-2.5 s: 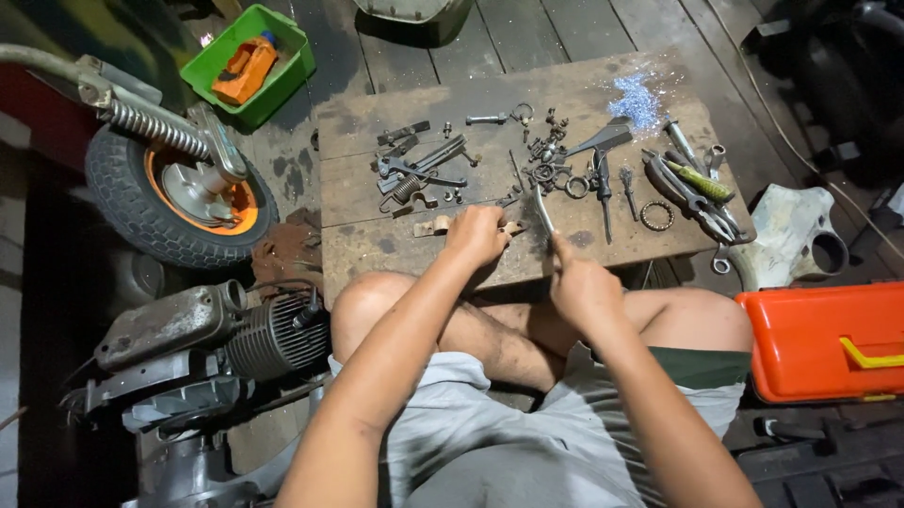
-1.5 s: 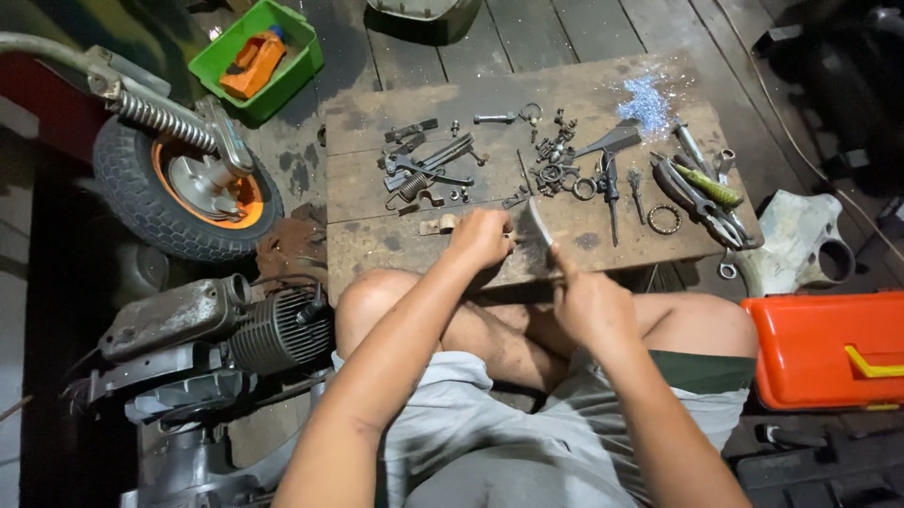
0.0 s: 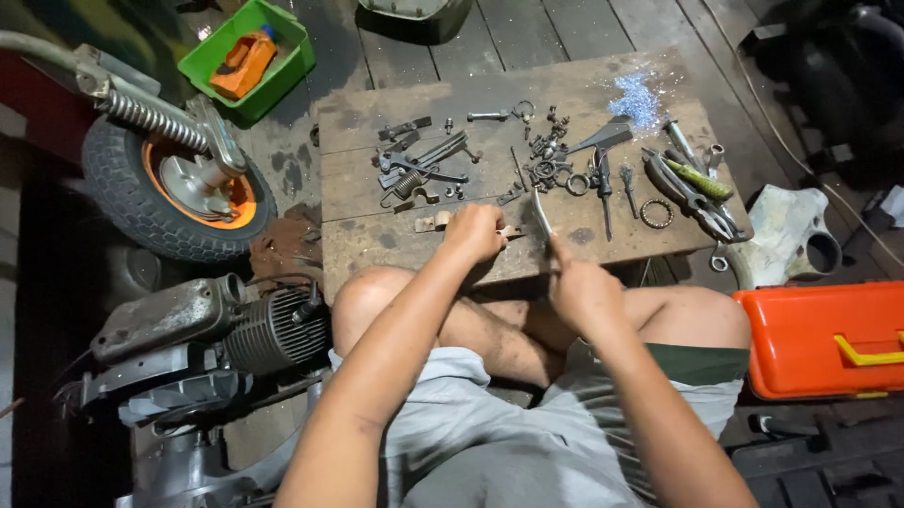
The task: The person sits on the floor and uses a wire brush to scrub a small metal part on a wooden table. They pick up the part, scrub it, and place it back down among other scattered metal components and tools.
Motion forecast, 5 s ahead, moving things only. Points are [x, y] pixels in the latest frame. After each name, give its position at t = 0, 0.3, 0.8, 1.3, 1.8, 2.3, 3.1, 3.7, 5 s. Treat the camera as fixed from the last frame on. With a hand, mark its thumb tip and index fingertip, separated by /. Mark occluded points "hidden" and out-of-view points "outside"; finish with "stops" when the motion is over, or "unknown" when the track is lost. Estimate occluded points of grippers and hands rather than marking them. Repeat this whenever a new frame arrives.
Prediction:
wire brush with grey handle: [545, 229] [546, 231] [547, 233] [548, 245] [548, 255] [542, 236] [539, 228] [539, 228] [539, 219]
right hand: [552, 281]/[552, 241] [550, 284]/[552, 242] [555, 289]/[553, 253] [564, 292]/[562, 257] [562, 310]/[562, 272] [548, 285]/[549, 250] [548, 287]/[548, 242] [549, 277]/[550, 242] [544, 257]/[546, 225]

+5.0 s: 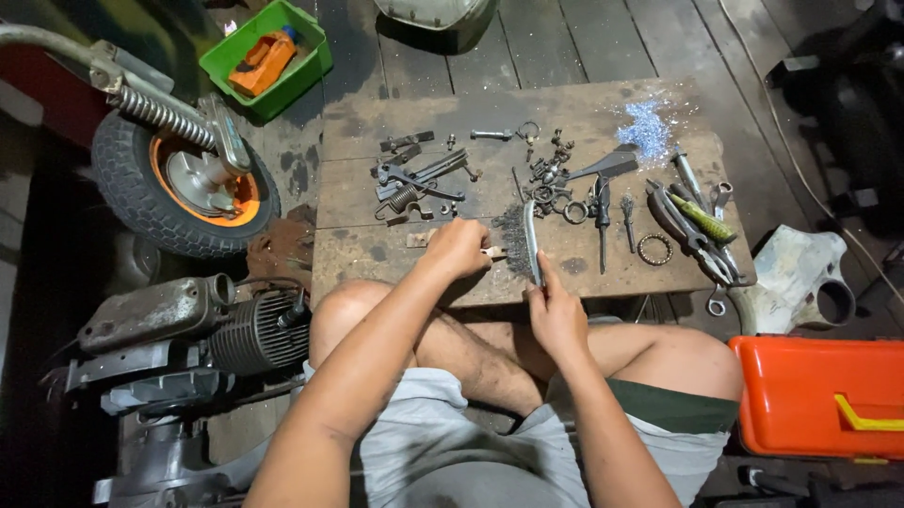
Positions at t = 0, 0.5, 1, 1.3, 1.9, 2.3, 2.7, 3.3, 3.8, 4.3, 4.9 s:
right hand: [529, 289]/[536, 255] [528, 288]/[532, 255] [534, 286]/[543, 250] [533, 284]/[542, 248] [546, 299]/[549, 263] [539, 296]/[544, 259] [541, 298]/[547, 261] [542, 297]/[547, 261] [534, 296]/[540, 261] [543, 288]/[554, 252] [539, 291]/[548, 254]

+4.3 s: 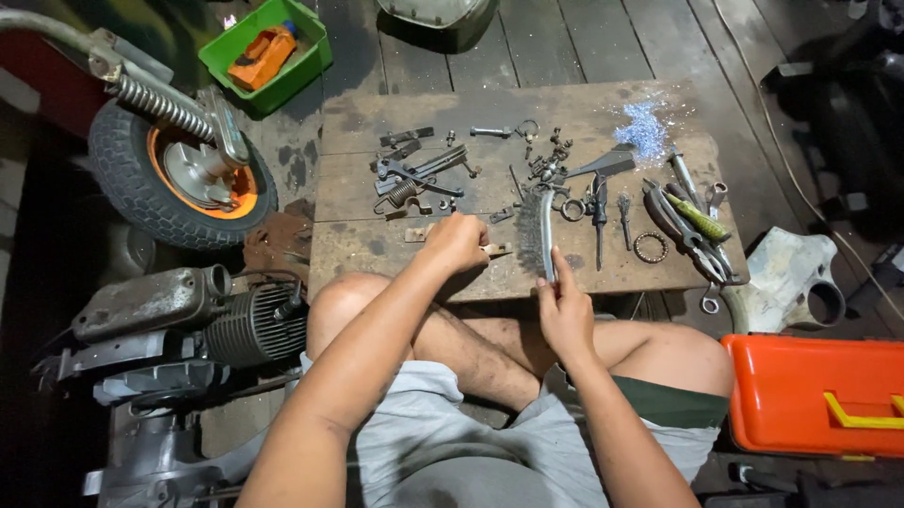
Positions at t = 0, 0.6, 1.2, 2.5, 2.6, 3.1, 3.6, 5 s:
wire brush with grey handle: [542, 240] [538, 243] [535, 243] [569, 236] [570, 236] [542, 242] [537, 250] [548, 241]
small flat metal bracket with slot: [494, 250] [494, 251] [494, 251] [509, 240] [510, 232] [505, 235] [500, 232] [504, 242]
left hand: [485, 257]/[485, 252] [485, 258]/[484, 253] [487, 261]/[483, 251] [507, 253]/[506, 241] [509, 248]/[507, 235] [506, 245]/[507, 233] [493, 239]/[496, 230] [502, 246]/[502, 235]
right hand: [540, 284]/[551, 248] [536, 286]/[546, 251] [534, 286]/[543, 251] [565, 280]/[580, 246] [564, 279]/[581, 245] [544, 289]/[554, 252] [537, 287]/[545, 255] [545, 286]/[558, 252]

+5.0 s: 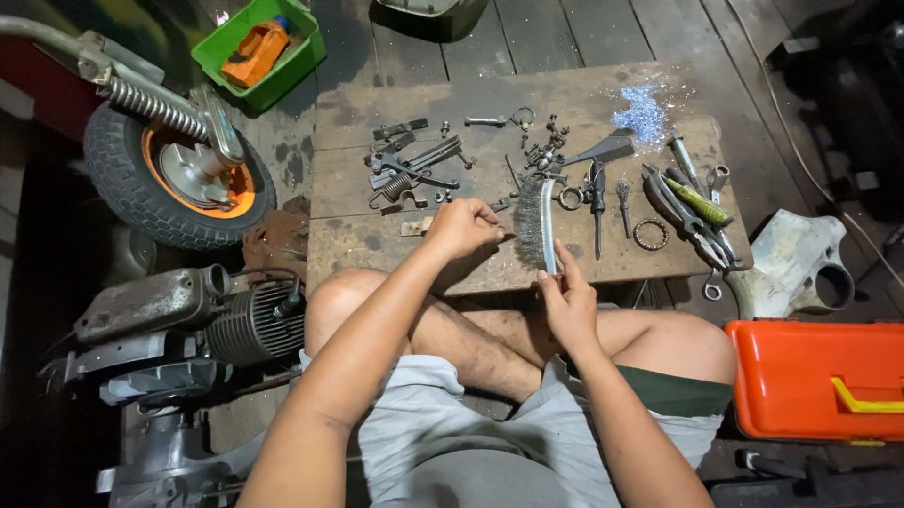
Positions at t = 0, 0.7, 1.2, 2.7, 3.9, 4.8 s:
wire brush with grey handle: [544, 230] [537, 236] [535, 240] [539, 238] [528, 240] [537, 238]
left hand: [498, 237]/[498, 226] [486, 237]/[489, 229] [488, 244]/[488, 235] [487, 247]/[485, 237] stops
right hand: [542, 276]/[555, 242] [537, 277]/[545, 244] [538, 280]/[542, 242] [542, 278]/[548, 243] [534, 282]/[538, 248] [538, 280]/[545, 244]

